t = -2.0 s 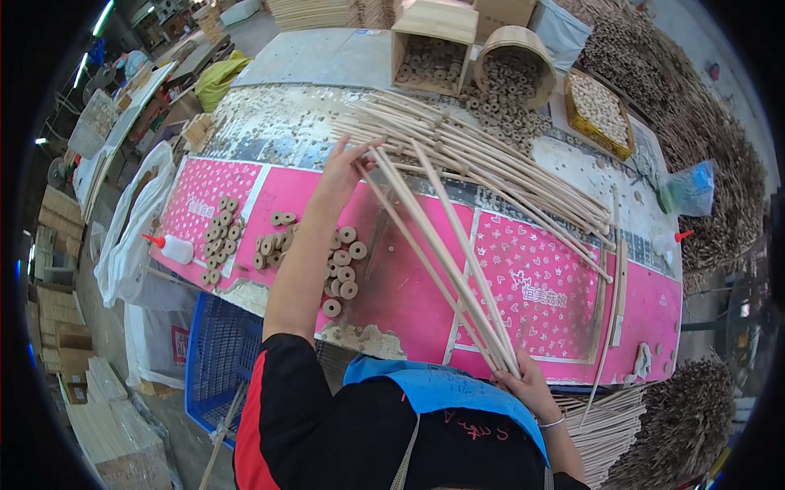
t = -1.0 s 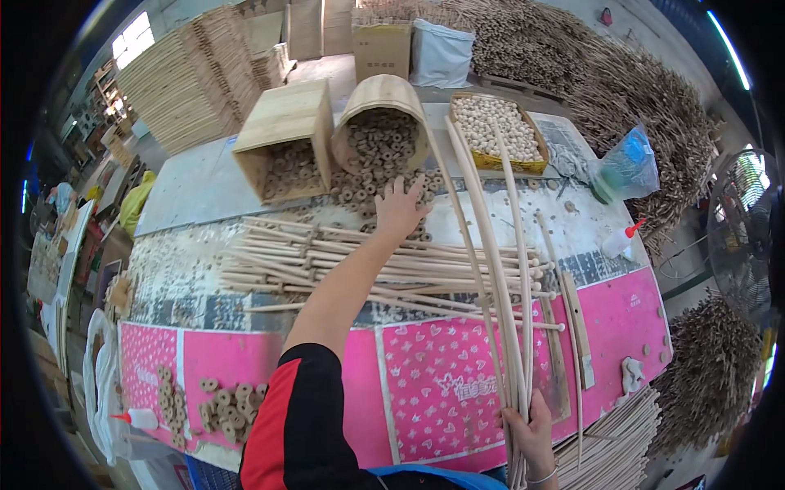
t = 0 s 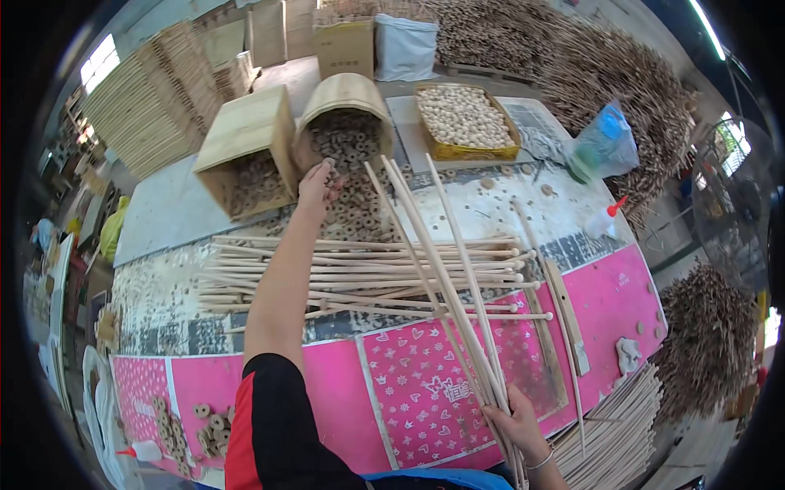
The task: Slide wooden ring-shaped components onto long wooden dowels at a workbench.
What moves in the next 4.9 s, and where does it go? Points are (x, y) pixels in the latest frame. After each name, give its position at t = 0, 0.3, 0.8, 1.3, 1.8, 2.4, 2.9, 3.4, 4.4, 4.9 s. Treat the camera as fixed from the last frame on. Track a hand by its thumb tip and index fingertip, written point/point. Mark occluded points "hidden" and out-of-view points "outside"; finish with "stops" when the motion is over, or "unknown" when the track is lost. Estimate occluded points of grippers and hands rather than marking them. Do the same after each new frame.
bundle of long wooden dowels: (461, 312) (456, 323) (417, 327) (399, 344) (403, 354) (401, 352) (397, 362) (401, 348) (386, 351) (388, 358)
handful of small wooden rings: (330, 179) (326, 193) (267, 240) (237, 262) (238, 272) (226, 283) (232, 295) (223, 296) (207, 298) (214, 299)
left hand: (326, 163)/(332, 163) (325, 177)/(333, 182) (281, 225)/(284, 226) (258, 250)/(255, 250) (253, 262)/(251, 261) (245, 270)/(247, 269) (231, 262)/(243, 256) (355, 334)/(358, 329) (197, 269)/(212, 264) (203, 271)/(220, 273)
right hand: (484, 409)/(487, 394) (484, 409)/(484, 392) (478, 423)/(483, 415) (472, 430)/(488, 423) (475, 431)/(487, 421) (478, 428)/(483, 416) (467, 427)/(473, 418) (453, 408)/(463, 402) (461, 420)/(470, 411) (456, 424)/(468, 415)

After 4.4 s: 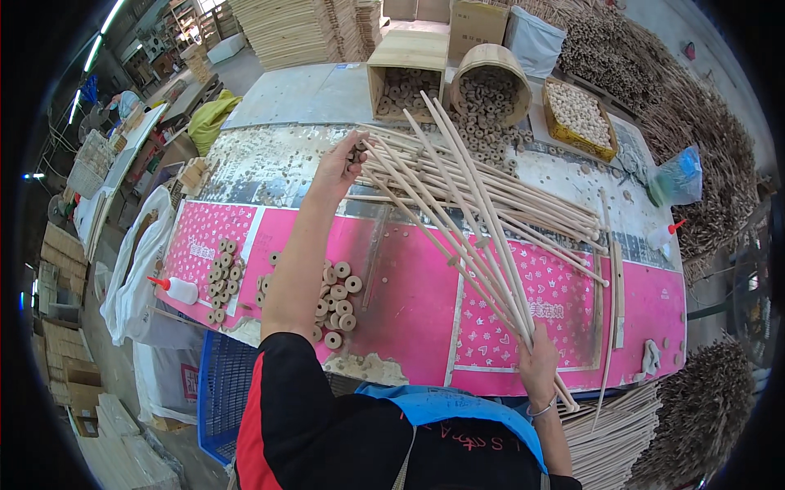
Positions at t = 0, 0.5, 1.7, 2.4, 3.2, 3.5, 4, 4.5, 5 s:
bundle of long wooden dowels: (483, 255) (483, 260) (486, 253) (475, 253) (469, 253) (472, 246) (458, 250) stops
handful of small wooden rings: (355, 154) (362, 156) (407, 215) (311, 164) (326, 164) (336, 174) (356, 197) (306, 170) (313, 161)
left hand: (352, 131)/(364, 134) (358, 134)/(369, 143) (422, 198)/(429, 210) (324, 147)/(327, 148) (342, 154)/(345, 143) (410, 194)/(380, 146) (372, 182)/(379, 183) (301, 147)/(314, 146) (317, 134)/(330, 144)
right hand: (519, 339)/(530, 332) (515, 340)/(527, 335) (506, 304)/(518, 299) (516, 313)/(529, 313) (508, 314)/(522, 314) (505, 311)/(514, 301) (499, 308)/(511, 304) (516, 317)/(522, 305) (517, 322)/(522, 308)

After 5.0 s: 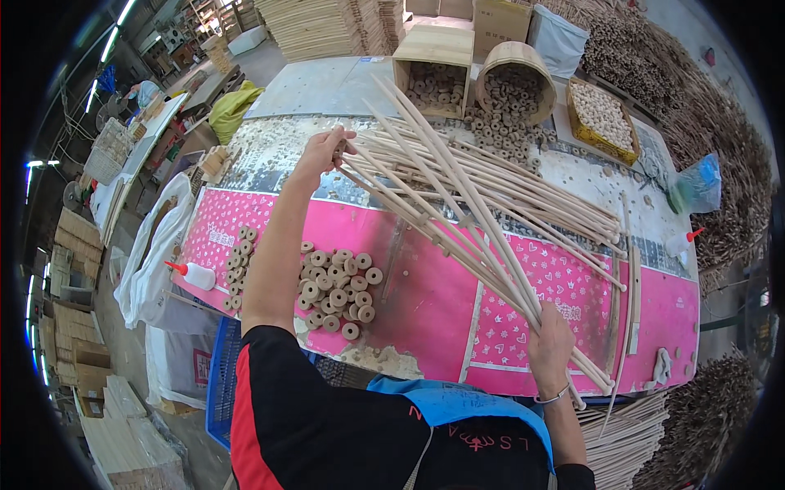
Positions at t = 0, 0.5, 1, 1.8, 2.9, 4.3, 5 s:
bundle of long wooden dowels: (476, 243) (474, 247) (473, 248) (473, 247) (491, 237) (477, 236) (480, 237)
left hand: (342, 125)/(355, 136) (355, 132)/(355, 147) (350, 131)/(356, 148) (361, 147)/(361, 143) (412, 173)/(416, 144) (392, 85)/(411, 67) (431, 151)/(448, 125)
right hand: (535, 322)/(541, 308) (534, 321)/(538, 305) (531, 323)/(536, 308) (531, 325)/(535, 313) (524, 308)/(532, 298) (521, 313)/(529, 307) (525, 300)/(530, 290)

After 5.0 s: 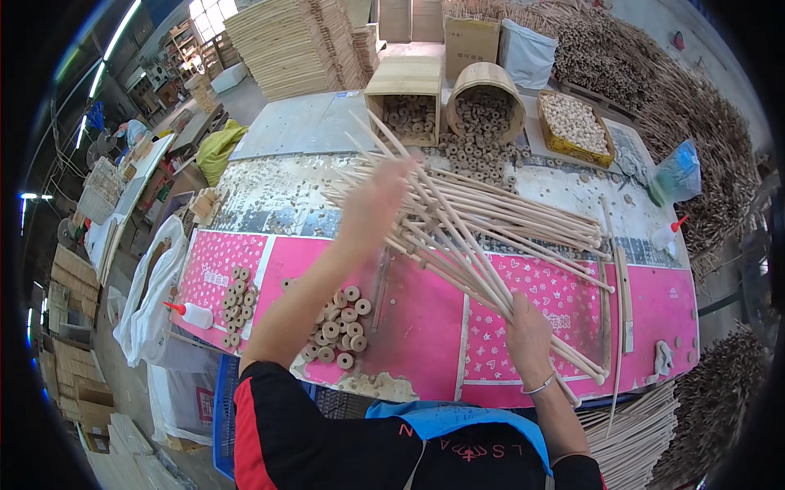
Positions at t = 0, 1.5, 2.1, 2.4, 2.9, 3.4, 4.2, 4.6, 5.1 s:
bundle of long wooden dowels: (461, 260) (458, 252) (458, 256) (458, 256) (460, 257) (464, 228) (468, 249) stops
pile of large wooden rings: (331, 323) (331, 323) (331, 323) (331, 323) (331, 323) (331, 323) (331, 323) (331, 323) (319, 313)
left hand: (401, 184)/(415, 157) (341, 111)/(353, 103) (339, 119)/(354, 112) (345, 123)/(360, 110) (370, 136)/(391, 109) (365, 170)/(386, 143) (434, 230)/(442, 222) (487, 210)/(490, 173) (363, 323)/(366, 300)
right hand: (512, 315)/(515, 305) (520, 316)/(519, 303) (519, 318)/(518, 300) (517, 315)/(516, 306) (511, 308)/(513, 299) (519, 266)/(512, 245) (508, 273)/(503, 240) (522, 262)/(514, 243) (524, 257)/(515, 243)

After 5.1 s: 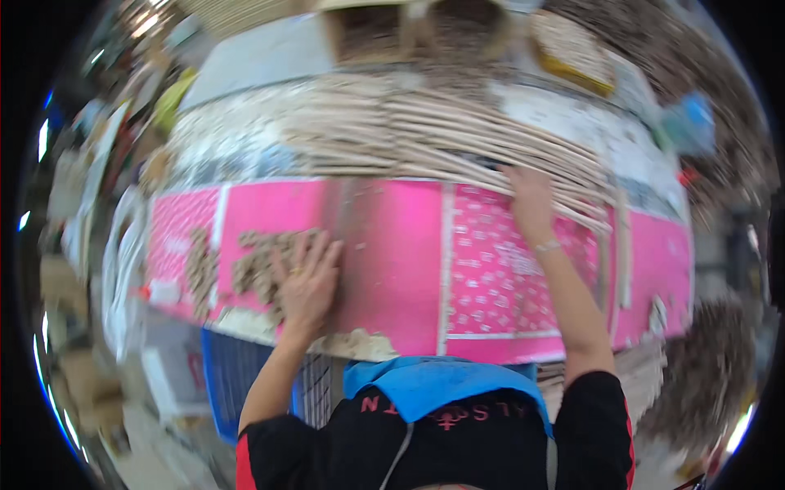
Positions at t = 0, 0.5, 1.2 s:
pile of large wooden rings: (277, 272) (264, 249) (279, 225)
left hand: (333, 269)/(334, 243) (300, 226)/(302, 211) (419, 137)/(428, 105)
right hand: (517, 187)/(506, 171) (510, 212)/(505, 180) (518, 220)/(521, 197)

